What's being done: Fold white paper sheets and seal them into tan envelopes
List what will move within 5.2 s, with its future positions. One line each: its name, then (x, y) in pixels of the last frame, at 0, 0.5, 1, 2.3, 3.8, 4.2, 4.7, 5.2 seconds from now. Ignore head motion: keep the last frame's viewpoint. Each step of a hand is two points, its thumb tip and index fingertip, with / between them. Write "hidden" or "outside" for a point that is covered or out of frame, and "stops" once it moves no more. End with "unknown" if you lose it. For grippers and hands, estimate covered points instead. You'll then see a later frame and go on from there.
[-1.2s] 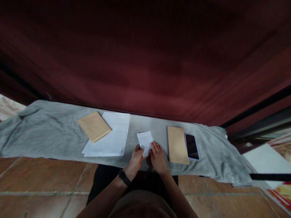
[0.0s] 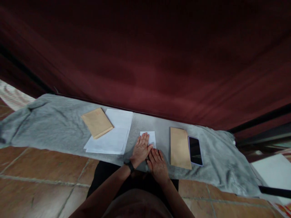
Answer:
left hand: (151, 145)/(149, 135) (152, 144)/(153, 136) (154, 143)/(157, 135) (150, 173)/(153, 162) (144, 138)/(148, 132) (147, 136)/(146, 133) (146, 137)/(142, 139) (144, 144)/(142, 144)
right hand: (149, 161)/(148, 152) (149, 165)/(147, 156) (150, 165)/(148, 156) (144, 150)/(139, 145) (152, 166)/(151, 155) (152, 164)/(151, 155) (148, 165)/(151, 152) (159, 155)/(153, 147)

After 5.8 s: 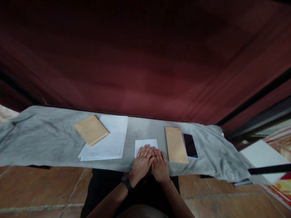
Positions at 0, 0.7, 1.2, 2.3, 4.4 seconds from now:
left hand: (152, 157)/(153, 149) (148, 155)/(151, 148) (151, 159)/(152, 149) (148, 150)/(147, 140) (139, 145)/(139, 134)
right hand: (153, 160)/(151, 151) (154, 157)/(152, 150) (151, 154)/(149, 146) (152, 154)/(154, 145) unknown

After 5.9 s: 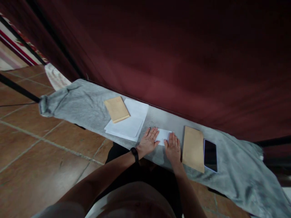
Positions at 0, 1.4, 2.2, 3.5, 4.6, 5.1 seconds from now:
left hand: (159, 142)/(159, 133) (155, 130)/(159, 126) (154, 139)/(157, 141) (154, 142)/(159, 140) (161, 142)/(164, 134) (162, 143)/(161, 132)
right hand: (166, 142)/(170, 134) (166, 150)/(170, 141) (176, 150)/(178, 141) (172, 139)/(175, 132) (163, 139)/(164, 132) (165, 142)/(170, 134)

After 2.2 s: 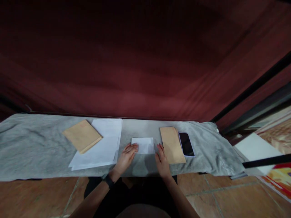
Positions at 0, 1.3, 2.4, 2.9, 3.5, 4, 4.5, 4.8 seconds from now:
left hand: (134, 152)/(138, 154) (136, 156)/(140, 151) (142, 153)/(144, 143) (144, 154)/(141, 143) (144, 154)/(141, 142) (140, 154)/(137, 144) (147, 168)/(145, 154) (143, 172)/(140, 155)
right hand: (157, 154)/(158, 145) (152, 145)/(153, 137) (144, 149)/(143, 141) (146, 151)/(150, 141) (148, 155)/(152, 144) (147, 158)/(151, 147) stops

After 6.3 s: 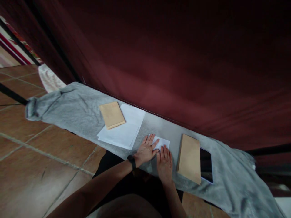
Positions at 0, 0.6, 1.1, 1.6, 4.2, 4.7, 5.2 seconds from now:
folded white paper sheet: (159, 144) (156, 144) (157, 145) (156, 144) (178, 146) stops
tan envelope: (112, 114) (112, 114) (112, 114) (112, 114) (134, 125) (143, 132) (155, 139)
left hand: (157, 150)/(157, 140) (157, 152)/(159, 141) (157, 152)/(158, 141) (158, 152)/(158, 141) (144, 139)/(141, 137) (152, 147)/(147, 143) (154, 155)/(151, 156)
right hand: (158, 156)/(159, 147) (160, 151)/(160, 143) (160, 151)/(160, 143) (161, 152)/(162, 144) (159, 149)/(160, 142) (161, 147)/(159, 144) (162, 148)/(161, 147)

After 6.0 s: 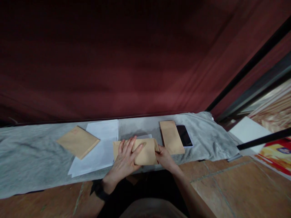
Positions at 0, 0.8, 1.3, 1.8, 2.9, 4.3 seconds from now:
folded white paper sheet: (144, 137) (144, 137) (144, 137) (141, 144) (145, 145) (157, 145)
tan envelope: (135, 152) (142, 159) (140, 157) (113, 155) (116, 155) (135, 143)
left hand: (139, 161)/(142, 145) (146, 170)/(151, 150) (139, 165)/(145, 147) (114, 165)/(114, 145) (116, 167)/(115, 145) (133, 154)/(131, 137)
right hand: (150, 152)/(147, 152) (156, 160)/(153, 158) (160, 149)/(155, 152) (148, 146)/(153, 140) (152, 145)/(152, 149) (149, 146)/(148, 145)

